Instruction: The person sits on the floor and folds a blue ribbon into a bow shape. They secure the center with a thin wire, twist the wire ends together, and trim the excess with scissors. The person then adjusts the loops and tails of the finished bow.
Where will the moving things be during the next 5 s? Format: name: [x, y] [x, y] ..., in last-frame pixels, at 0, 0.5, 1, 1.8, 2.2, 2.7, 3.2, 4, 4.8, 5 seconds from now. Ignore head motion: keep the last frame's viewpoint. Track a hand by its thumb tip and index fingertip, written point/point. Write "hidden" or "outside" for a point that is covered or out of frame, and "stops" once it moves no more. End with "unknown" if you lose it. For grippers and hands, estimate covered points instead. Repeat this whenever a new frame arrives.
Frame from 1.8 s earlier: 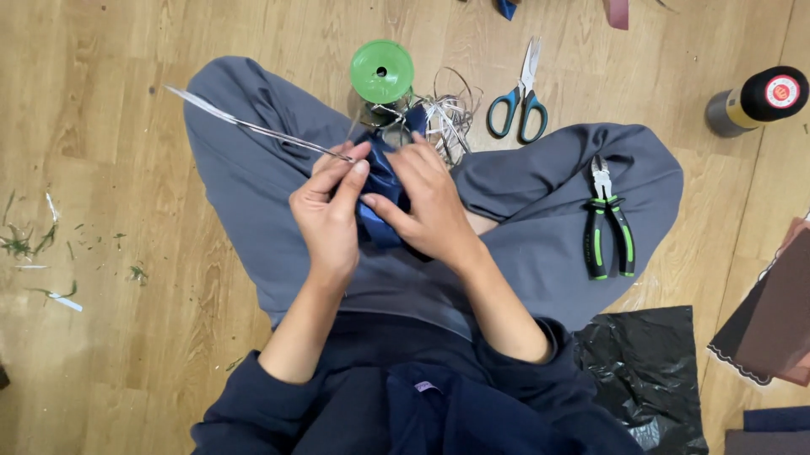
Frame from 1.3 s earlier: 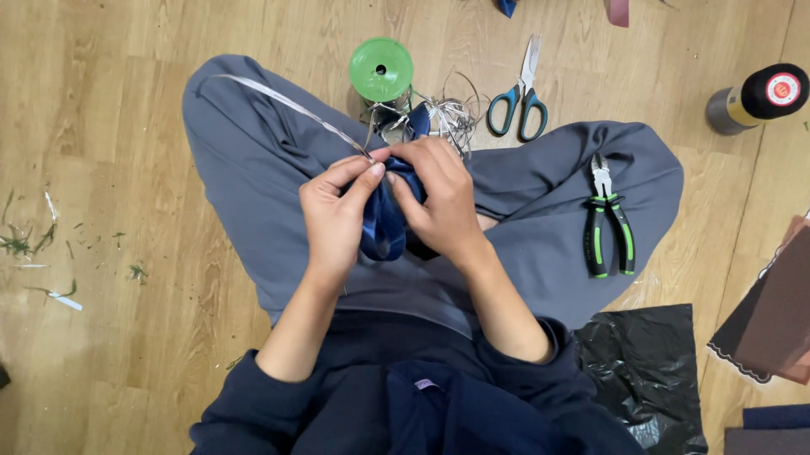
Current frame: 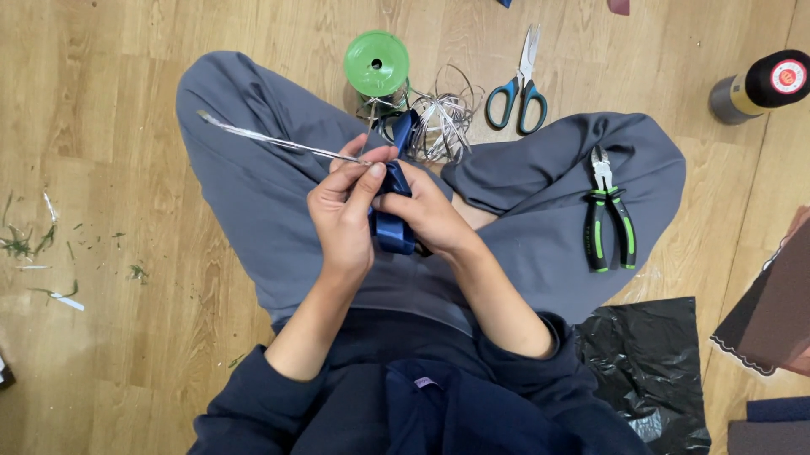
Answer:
blue satin ribbon bow: [391, 209] [381, 180] [348, 193] [432, 235] [443, 262] [437, 242] [432, 277] [390, 315] [423, 307] [428, 277]
thin silver wire: [348, 158] [329, 153] [309, 145] [493, 144] [479, 237] [472, 208] [473, 257] [471, 283] [459, 257] [459, 251]
left hand: [386, 163]/[388, 155] [365, 160]/[369, 150] [325, 157]/[335, 151] [435, 221]/[432, 203] [471, 247]/[469, 261] [442, 222]/[445, 242] [441, 243]/[438, 268] [437, 277]/[436, 310] [444, 260]/[443, 281] [441, 262]/[437, 258]
right hand: [367, 197]/[364, 178] [371, 190]/[365, 164] [350, 201]/[356, 177] [494, 161]/[485, 200] [544, 147]/[532, 182] [552, 152]/[508, 152] [449, 265]/[440, 227] [443, 286]/[436, 275] [446, 251]/[446, 247] [443, 244]/[442, 245]

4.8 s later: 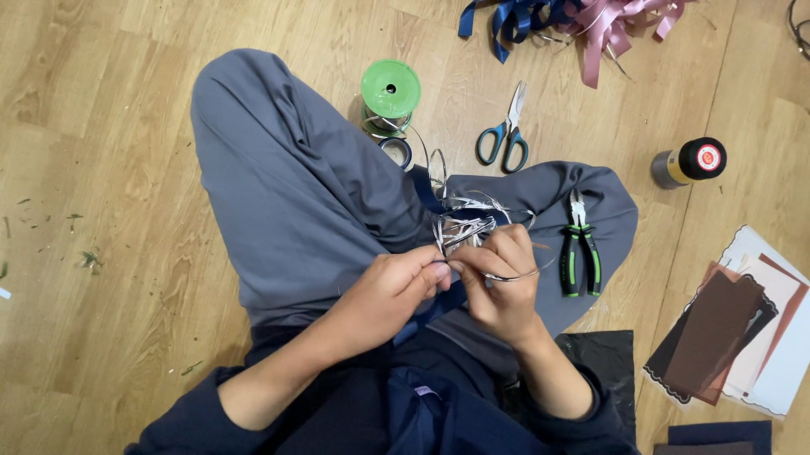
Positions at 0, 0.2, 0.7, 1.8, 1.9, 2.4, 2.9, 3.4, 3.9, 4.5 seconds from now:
blue satin ribbon bow: [424, 310] [432, 281] [396, 301] [422, 254] [420, 251] [416, 257] [419, 226] [437, 247] [403, 230] [395, 232]
thin silver wire: [462, 265] [464, 260] [462, 273] [456, 262] [457, 256] [456, 263] [466, 259] [456, 243] [430, 242] [430, 208]
left hand: [447, 267]/[442, 288] [444, 268]/[439, 266] [448, 283]/[446, 299] [425, 264]/[426, 250] [433, 256]/[431, 250] [422, 264]/[423, 250] [444, 259]/[433, 252] [422, 255]/[411, 257] [418, 242]/[416, 234] [406, 236]/[397, 221]
right hand: [453, 258]/[452, 255] [453, 250]/[451, 252] [442, 265]/[442, 267] [431, 249]/[430, 253] [434, 246]/[433, 250] [430, 253]/[429, 255] [451, 251]/[449, 251] [450, 252]/[442, 250] [441, 233]/[437, 254] [415, 271]/[410, 288]

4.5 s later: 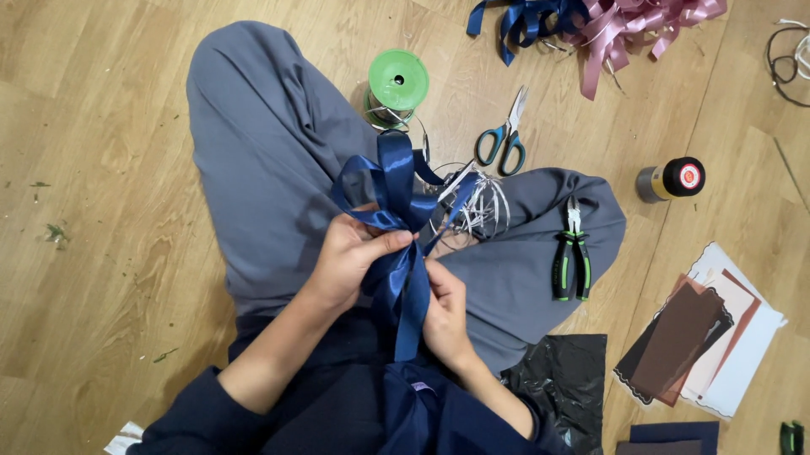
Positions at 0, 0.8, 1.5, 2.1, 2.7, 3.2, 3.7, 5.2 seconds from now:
blue satin ribbon bow: [400, 230] [385, 244] [418, 241] [422, 218] [393, 177] [306, 176] [282, 215] [263, 190]
thin silver wire: [437, 209] [432, 241] [476, 259] [460, 225] [442, 188] [353, 186] [338, 213] [311, 175]
left hand: [412, 235]/[403, 219] [415, 245]/[399, 243] [440, 242]/[410, 242] [422, 216]/[401, 213] [394, 171]/[378, 172] [302, 153]/[267, 170] [282, 227]/[260, 202] [292, 190]/[282, 156]
right hand: [417, 270]/[411, 288] [417, 248]/[418, 213] [467, 255]/[480, 236] [482, 286]/[491, 284] [408, 283]/[414, 287] [389, 246]/[408, 268] [347, 250]/[342, 244] [376, 231]/[372, 230]

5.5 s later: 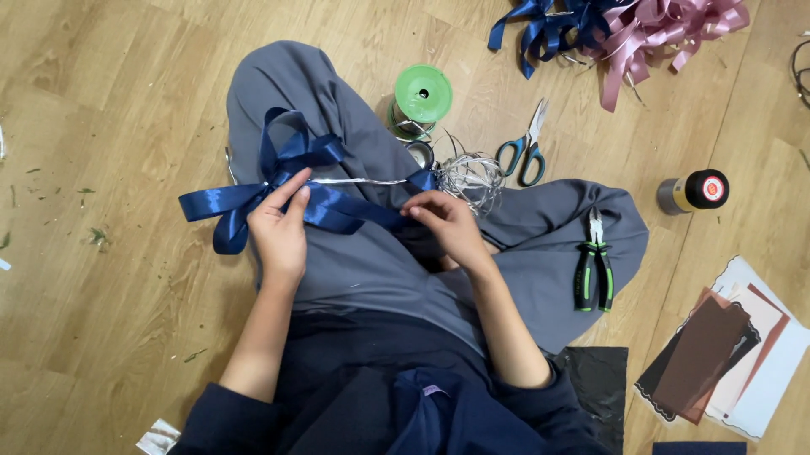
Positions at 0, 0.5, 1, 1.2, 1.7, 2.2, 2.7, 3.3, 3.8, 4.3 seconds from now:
blue satin ribbon bow: [278, 190] [272, 180] [266, 181] [270, 180] [312, 194] [325, 177] [337, 160] [336, 161] [342, 160] [345, 165]
thin silver wire: [335, 181] [336, 168] [335, 165] [341, 162] [247, 192] [256, 171] [269, 158] [379, 162] stops
blue and black handled scissors: [528, 144] [528, 142] [536, 134] [564, 123] [336, 164] [350, 133] [352, 111] [548, 111] [431, 299] [434, 289]
left hand: [307, 188]/[303, 168] [320, 188]/[311, 166] [305, 180]/[291, 163] [310, 177]/[295, 158] [371, 215]/[360, 210] [381, 226]/[385, 214] [402, 237]/[426, 227] [356, 214]/[379, 190] [377, 227]/[398, 191] [397, 236]/[413, 197]
right hand: [407, 211]/[401, 201] [524, 144]/[539, 153] [527, 140]/[525, 144] [543, 131]/[538, 141] [354, 193]/[362, 168] [336, 160]/[360, 135] [336, 142]/[362, 121] [535, 121]/[506, 143] [425, 323]/[415, 320] [418, 302]/[411, 301]

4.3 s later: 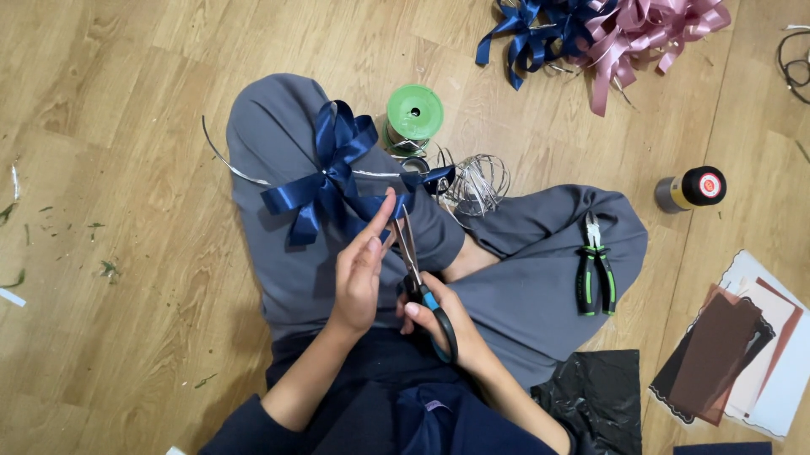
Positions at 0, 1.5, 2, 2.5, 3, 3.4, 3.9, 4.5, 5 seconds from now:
blue satin ribbon bow: [325, 174] [320, 196] [333, 192] [367, 212] [394, 265] [349, 270] [341, 265] [348, 267] [347, 271]
thin silver wire: [364, 173] [364, 173] [326, 194] [337, 215] [394, 248] [362, 242] [345, 238] [351, 243] [350, 246]
blue and black handled scissors: [418, 288] [525, 187] [510, 151] stops
green and black pliers: [594, 255] [594, 255] [594, 255] [594, 255] [594, 255] [594, 255] [587, 251] [433, 241] [432, 239]
left hand: [376, 237]/[391, 200] [399, 297]/[409, 269] [323, 201]/[313, 198] [335, 217]/[337, 209] [365, 269]/[361, 268] [326, 266]/[326, 268] [313, 266]/[314, 264] [317, 270]/[321, 266] [318, 276]/[319, 274]
right hand: [404, 303]/[399, 303] [504, 191]/[505, 200] [513, 161]/[529, 154] [408, 225]/[403, 223] [440, 220]/[439, 220] [523, 183]/[531, 166] [573, 263]/[584, 273] [454, 255]/[439, 246] [431, 252]/[449, 264]

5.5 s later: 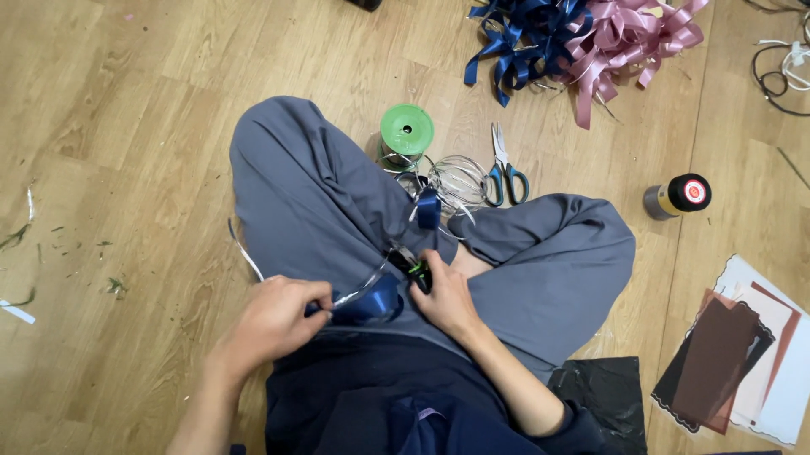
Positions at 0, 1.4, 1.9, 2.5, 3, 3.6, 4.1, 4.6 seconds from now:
blue satin ribbon bow: [354, 303] [423, 259] [417, 269] [425, 277] [446, 273] [450, 298] [446, 261] [444, 261]
thin silver wire: [354, 293] [429, 218] [418, 216] [444, 237] [463, 234] [527, 285] [504, 228] [409, 221]
green and black pliers: [413, 268] [572, 261] stops
left hand: [325, 315]/[321, 315] [409, 253]/[403, 252] [375, 216]/[390, 210] [429, 285]/[418, 218] [436, 275]/[437, 268] [430, 316]/[428, 315] [436, 279]/[428, 284] [439, 279]/[435, 270]
right hand: [414, 286]/[419, 259] [470, 287]/[487, 283] [454, 286]/[470, 292] [481, 288]/[487, 282] [445, 309]/[460, 242] [553, 295]/[514, 243] [465, 275]/[451, 248] [479, 260]/[471, 260]

